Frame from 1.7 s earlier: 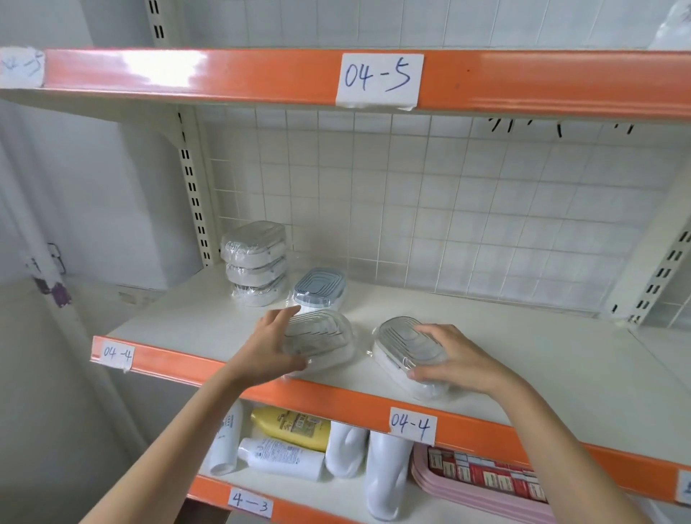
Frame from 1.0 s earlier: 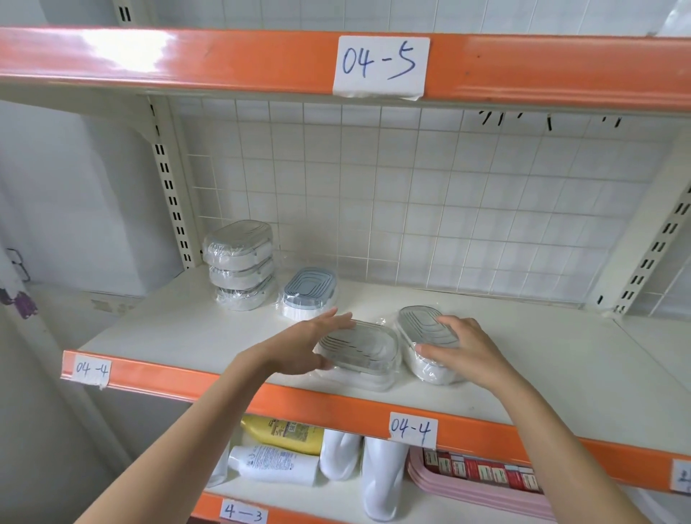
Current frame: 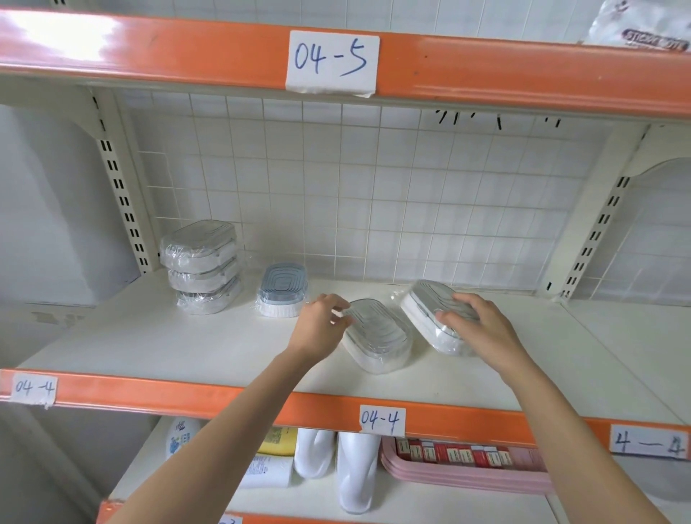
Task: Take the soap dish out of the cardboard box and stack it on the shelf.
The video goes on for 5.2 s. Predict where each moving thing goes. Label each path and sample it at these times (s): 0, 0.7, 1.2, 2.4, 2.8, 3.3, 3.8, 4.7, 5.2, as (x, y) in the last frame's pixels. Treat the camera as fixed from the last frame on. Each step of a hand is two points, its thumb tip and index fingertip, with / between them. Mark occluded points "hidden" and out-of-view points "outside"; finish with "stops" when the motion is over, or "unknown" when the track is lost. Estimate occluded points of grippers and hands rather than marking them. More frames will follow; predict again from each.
wrapped soap dish with pale green lid: (376, 335) (333, 293) stops
wrapped soap dish with grey lid: (439, 316) (370, 305) (342, 274) (289, 245) (208, 223) (194, 220) stops
left hand: (349, 315)/(348, 305) (297, 310)/(295, 279) (286, 305)/(295, 279) (214, 250)/(187, 228) (202, 245)/(180, 214) (202, 228)/(158, 208) (212, 233)/(158, 208) outside unknown
right hand: (437, 312)/(447, 292) (363, 344)/(377, 285) (320, 307)/(349, 262) (285, 252)/(301, 229) (205, 215)/(217, 206) (260, 264)/(257, 258) (254, 296)/(269, 277) (262, 413)/(253, 416) outside

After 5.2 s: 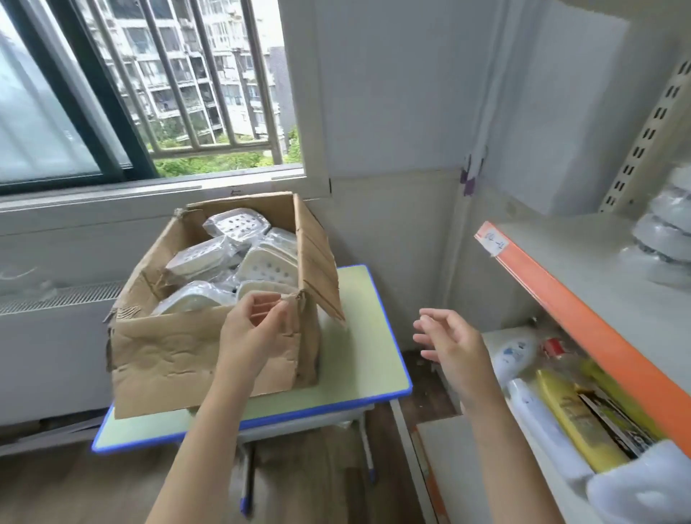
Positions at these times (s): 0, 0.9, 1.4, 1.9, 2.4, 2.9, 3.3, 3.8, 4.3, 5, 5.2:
wrapped white soap dish with clear lid: (201, 257) (205, 249) (204, 217) (327, 204) (663, 272) outside outside outside outside outside outside
wrapped white soap dish with clear lid: (267, 267) (246, 259) (236, 235) (393, 234) outside outside outside outside outside outside outside
left hand: (285, 301)/(285, 296) (203, 264)/(200, 251) (209, 229)/(201, 233) (339, 206)/(313, 218) (653, 246)/(595, 270) outside outside outside outside outside outside
right hand: (422, 320)/(416, 315) (266, 266)/(270, 251) (239, 240)/(264, 221) (396, 223)/(420, 221) outside outside outside outside outside outside outside

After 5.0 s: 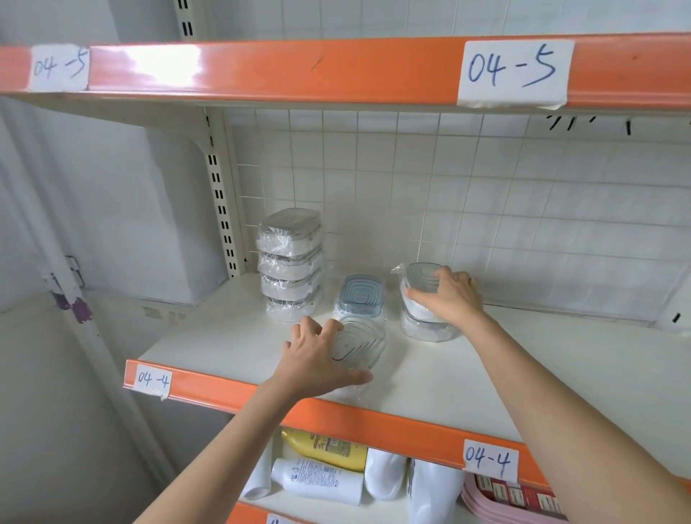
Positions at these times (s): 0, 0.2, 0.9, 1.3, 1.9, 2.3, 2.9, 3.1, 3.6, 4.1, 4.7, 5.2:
wrapped white soap dish with clear lid: (354, 346) (355, 344) (447, 290) (433, 266) stops
wrapped white soap dish with clear lid: (425, 291) (425, 290) (427, 298) (428, 303) stops
left hand: (372, 372)/(343, 324) (369, 365)/(341, 316) (405, 286)/(390, 283) (423, 299)/(399, 264) (393, 288)/(393, 275) (329, 322)/(319, 304) outside unknown
right hand: (407, 289)/(438, 274) (413, 292)/(432, 271) (462, 299)/(467, 266) (423, 274)/(456, 259) (435, 278)/(457, 257) (472, 315)/(473, 305) (360, 434)/(351, 427) outside unknown

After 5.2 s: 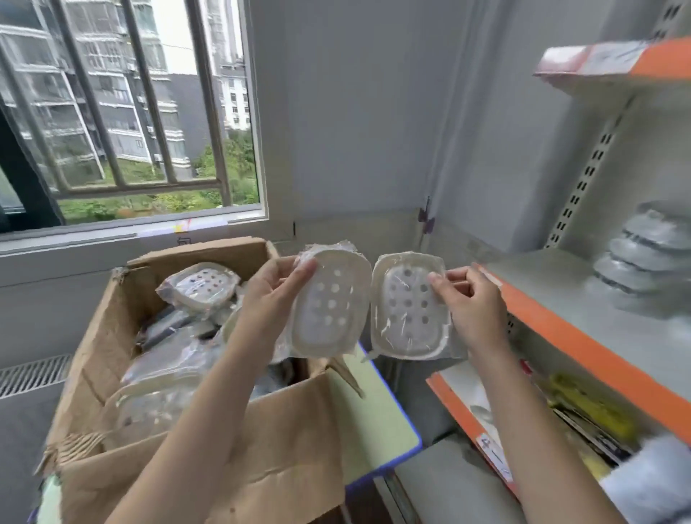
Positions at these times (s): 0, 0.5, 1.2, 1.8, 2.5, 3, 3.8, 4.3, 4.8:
wrapped white perforated soap dish: (327, 303) (666, 383) outside outside outside outside outside outside outside
wrapped white perforated soap dish: (410, 306) outside outside outside outside outside outside outside outside
left hand: (314, 261)/(313, 260) (683, 322)/(628, 351) outside outside outside outside outside outside outside
right hand: (431, 272)/(439, 280) outside outside outside outside outside outside outside outside

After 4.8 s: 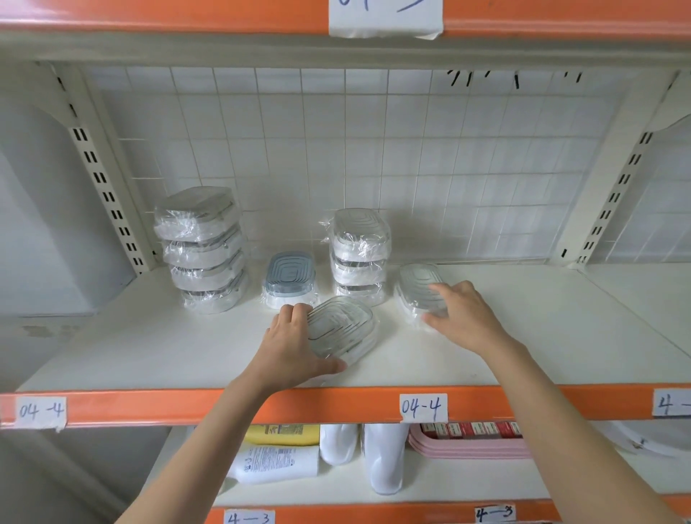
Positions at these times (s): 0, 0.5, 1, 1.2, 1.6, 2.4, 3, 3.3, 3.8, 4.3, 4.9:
wrapped white perforated soap dish: (339, 331) (389, 326) (502, 298) (503, 257) (420, 255) stops
left hand: (348, 362)/(315, 306) (406, 360)/(363, 307) (447, 301)/(427, 272) (421, 306)/(417, 275) (375, 294)/(376, 285) (357, 287)/(332, 269) (344, 395)/(328, 380) outside unknown
right hand: (425, 312)/(430, 281) (443, 277)/(433, 274) (518, 309)/(508, 275) (514, 266)/(519, 240) (412, 274)/(432, 238) (417, 288)/(438, 240) (463, 343)/(455, 326) (393, 395)/(382, 379) outside unknown

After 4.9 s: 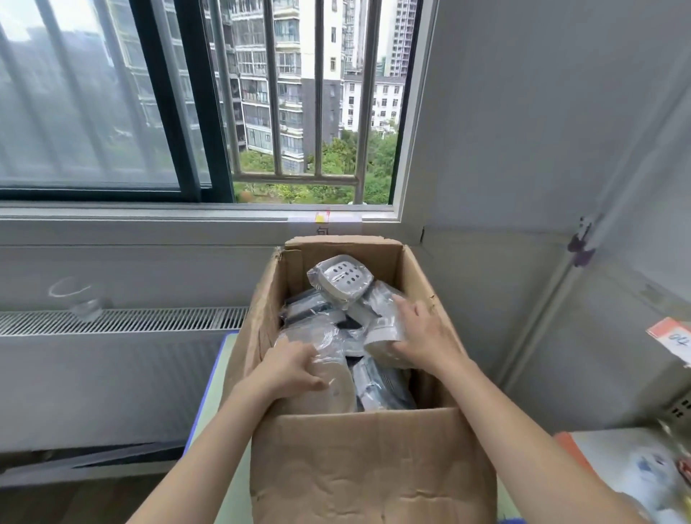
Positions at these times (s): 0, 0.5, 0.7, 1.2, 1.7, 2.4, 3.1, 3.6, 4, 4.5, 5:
wrapped white perforated soap dish: (322, 387) (391, 336) (517, 371) outside hidden outside outside outside outside outside outside
wrapped white perforated soap dish: (389, 337) (490, 313) (635, 387) outside hidden hidden hidden hidden hidden hidden hidden
left hand: (326, 382)/(308, 372) (394, 320)/(366, 294) (494, 349)/(462, 318) outside outside outside outside outside outside outside outside
right hand: (388, 339)/(393, 294) (505, 312)/(529, 290) outside unknown

